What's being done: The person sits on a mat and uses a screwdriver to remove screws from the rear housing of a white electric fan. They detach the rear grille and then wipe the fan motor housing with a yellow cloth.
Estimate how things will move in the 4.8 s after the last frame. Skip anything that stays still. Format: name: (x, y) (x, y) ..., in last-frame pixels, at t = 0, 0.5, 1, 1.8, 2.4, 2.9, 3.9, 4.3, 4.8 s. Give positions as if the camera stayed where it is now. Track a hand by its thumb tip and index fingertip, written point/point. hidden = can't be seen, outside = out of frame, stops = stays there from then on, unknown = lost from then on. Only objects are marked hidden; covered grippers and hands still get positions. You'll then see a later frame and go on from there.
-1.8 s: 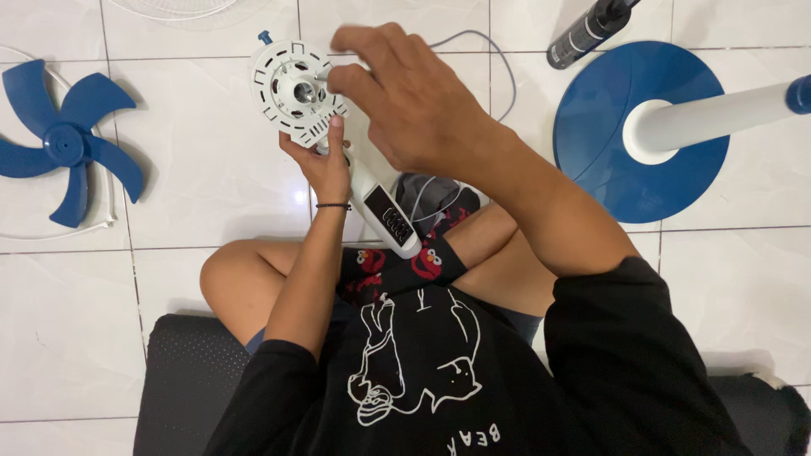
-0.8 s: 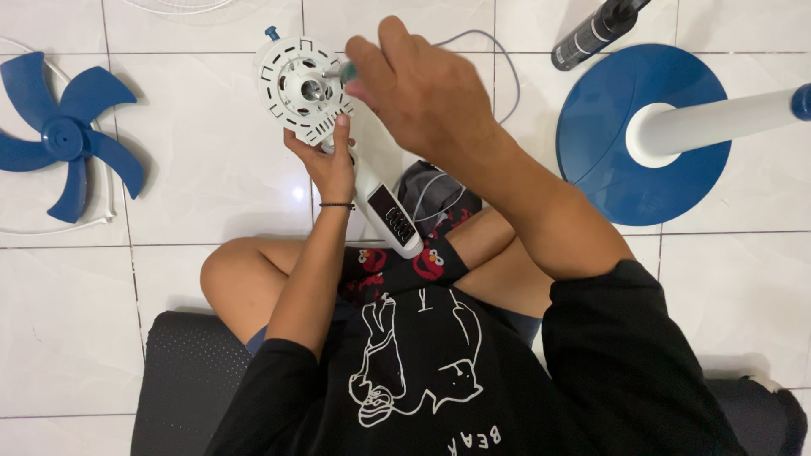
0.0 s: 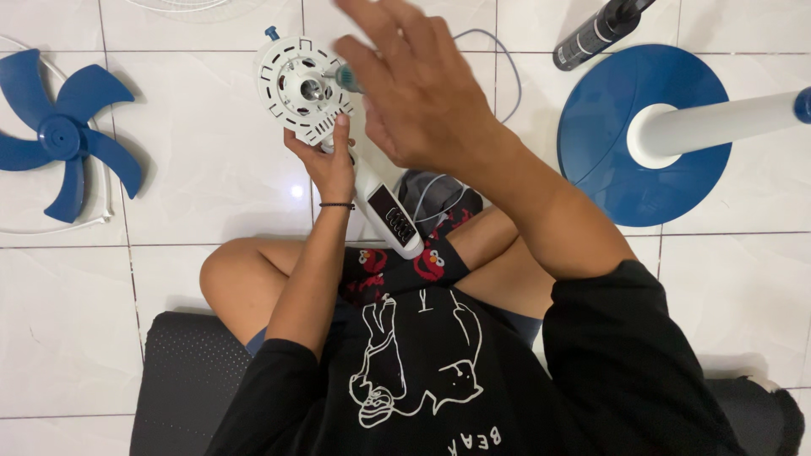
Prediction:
white fan motor housing with control column: (324, 125) (324, 126) (324, 126) (323, 127) (327, 127) (328, 125) (337, 118) (341, 119) (335, 122)
left hand: (341, 119)/(293, 115) (342, 119)/(294, 115) (340, 122)/(292, 116) (341, 121)/(290, 118) (342, 122)/(294, 118) (324, 127)/(300, 116) (328, 133)/(306, 118) (358, 128)/(306, 112) (339, 127)/(307, 112)
right hand: (379, 103)/(356, 52) (386, 127)/(367, 92) (392, 120)/(371, 98) (371, 112)/(363, 77) (362, 104)/(354, 89) (356, 112)/(377, 100) (387, 114)/(371, 95) (373, 112)/(348, 90) (355, 118)/(350, 81)

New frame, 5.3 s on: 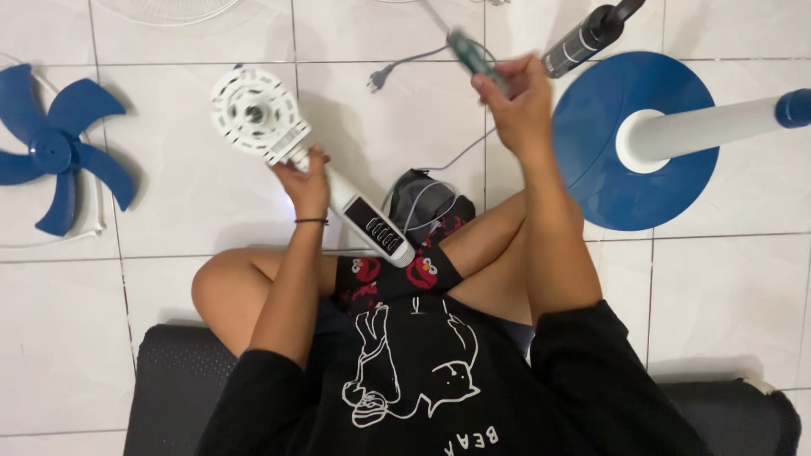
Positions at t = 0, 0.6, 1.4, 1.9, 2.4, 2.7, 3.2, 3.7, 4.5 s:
white fan motor housing with control column: (289, 142) (284, 142) (293, 142) (290, 132) (304, 138) (316, 140) (320, 131) (305, 149) (305, 161)
green-handled screwdriver: (464, 48) (444, 96) stops
left hand: (316, 147)/(277, 139) (316, 147)/(286, 142) (325, 149)/(289, 147) (326, 146)/(290, 144) (314, 161)/(223, 131) (318, 171)/(243, 101) (322, 157)/(241, 89) (307, 168)/(224, 108) (305, 165)/(215, 117)
right hand: (476, 74)/(505, 66) (451, 120)/(467, 111) (500, 12)/(504, 6) (486, 24)/(491, 15) (393, 150)/(395, 145) (397, 166)/(398, 161) (397, 169)/(399, 165) (396, 160)/(399, 154) (304, 172)/(301, 162)

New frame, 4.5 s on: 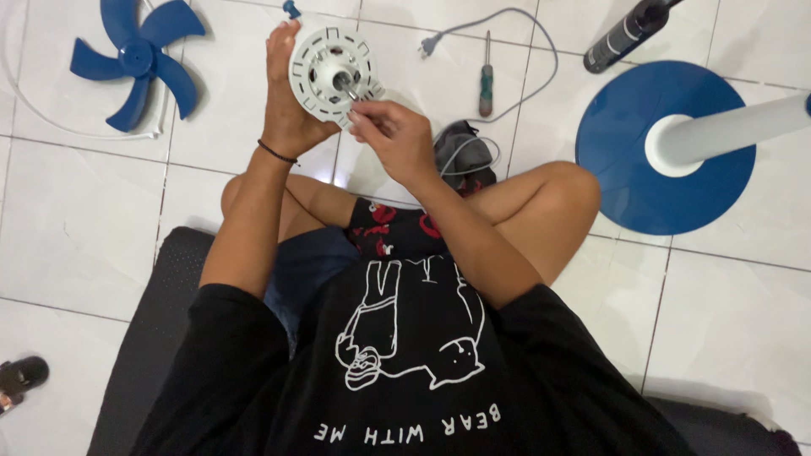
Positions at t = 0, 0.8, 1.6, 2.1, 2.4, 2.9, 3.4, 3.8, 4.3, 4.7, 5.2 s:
white fan motor housing with control column: (360, 109) (329, 121) (331, 127) (329, 124) (333, 122) (333, 118) (336, 113) (332, 119) (333, 126) stops
green-handled screwdriver: (487, 76) (487, 76) (487, 76) (487, 76) (487, 76) (487, 76) (523, 76) (473, 69) (292, 110) stops
small metal screw: (354, 98) (330, 102) (320, 106) (321, 106) (324, 102) hidden hidden hidden hidden hidden hidden
left hand: (358, 113)/(289, 40) (334, 124)/(251, 70) (339, 127)/(265, 77) (337, 126)/(264, 76) (337, 124)/(269, 73) (341, 130)/(266, 75) (340, 129)/(267, 73) (338, 136)/(266, 79) (334, 144)/(268, 82) stops
right hand: (356, 119)/(355, 109) (337, 108)/(333, 99) (326, 113)/(323, 105) (322, 109)/(327, 104) (327, 108)/(330, 104) (353, 109)/(346, 95) (512, 107)/(535, 96) (502, 95)/(505, 84) (360, 126)/(348, 101) (356, 126)/(345, 107) (356, 129)/(343, 109)

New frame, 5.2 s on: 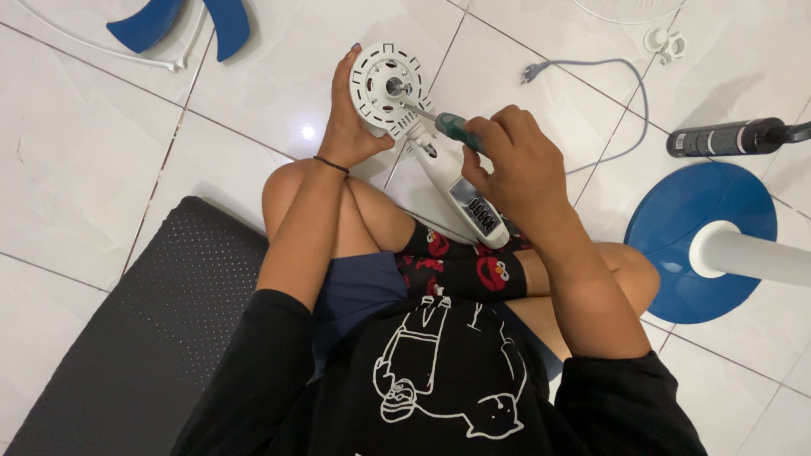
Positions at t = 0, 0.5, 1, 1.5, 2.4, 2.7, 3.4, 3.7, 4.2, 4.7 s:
white fan motor housing with control column: (409, 120) (410, 120) (413, 122) (410, 114) (410, 93) (410, 93) (410, 93) (410, 93) (410, 93) (407, 109)
green-handled screwdriver: (450, 125) (446, 122) (461, 102) (495, 118) (516, 130) (507, 142) (506, 147) (505, 148) (492, 142) (475, 113)
small metal screw: hidden hidden hidden hidden (421, 105) (415, 118) (402, 134) (403, 137) (384, 131) (411, 100)
left hand: (396, 136)/(354, 54) (398, 136)/(355, 54) (397, 136)/(354, 57) (393, 134)/(352, 52) (391, 123)/(404, 109) (405, 119)/(418, 115) (395, 137)/(403, 128) (396, 140)/(406, 131) (384, 138)/(393, 125) (411, 146)/(343, 52)
right hand: (469, 146)/(473, 126) (463, 142)/(463, 120) (469, 112)/(483, 92) (506, 130)/(528, 114) (541, 149)/(550, 142) (537, 160)/(546, 152) (531, 173)/(549, 156) (526, 180)/(546, 158) (511, 180)/(523, 155) (491, 144)/(503, 118)

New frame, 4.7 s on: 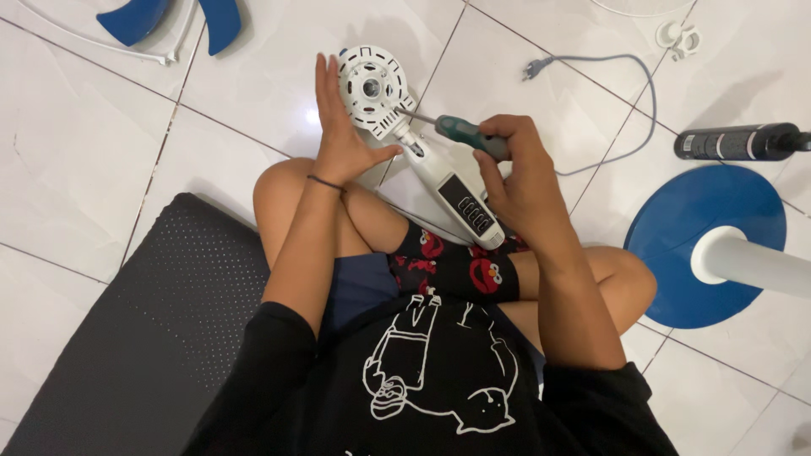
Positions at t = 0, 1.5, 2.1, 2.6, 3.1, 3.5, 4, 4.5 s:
green-handled screwdriver: (451, 128) (440, 123) (428, 126) (396, 118) (395, 112) (389, 108) (394, 111) (433, 124)
left hand: (403, 150)/(332, 58) (394, 135)/(340, 53) stops
right hand: (478, 153)/(490, 127) (461, 147)/(472, 122) (445, 152)/(447, 125) (388, 130)/(404, 108) (398, 115)/(410, 96) (408, 118)/(399, 106) (398, 123)/(402, 96) (443, 138)/(446, 125)

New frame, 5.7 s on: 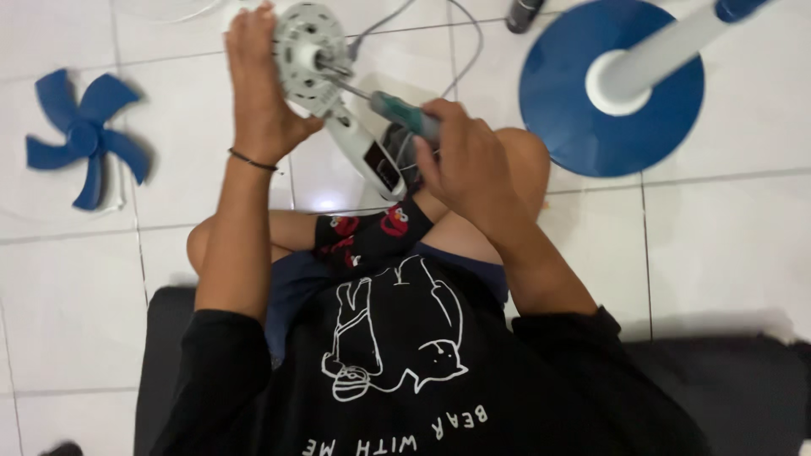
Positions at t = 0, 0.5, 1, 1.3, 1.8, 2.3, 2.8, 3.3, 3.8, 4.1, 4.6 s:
white fan motor housing with control column: (327, 99) (309, 88) (311, 94) stops
green-handled screwdriver: (387, 105) (358, 91) (351, 96) (348, 102) (348, 94) stops
left hand: (329, 113)/(270, 25) (304, 104)/(252, 11) (305, 111)/(250, 24) (305, 109)/(254, 28) (306, 109)/(255, 32) stops
right hand: (421, 142)/(432, 109) (382, 118)/(400, 86) (372, 115)/(396, 88) (387, 140)/(395, 99) (378, 117)/(376, 91) (384, 120)/(378, 98) (392, 118)/(362, 107) (391, 123)/(361, 112) (388, 120)/(372, 102) (378, 108)/(391, 82) (372, 109)/(387, 80)

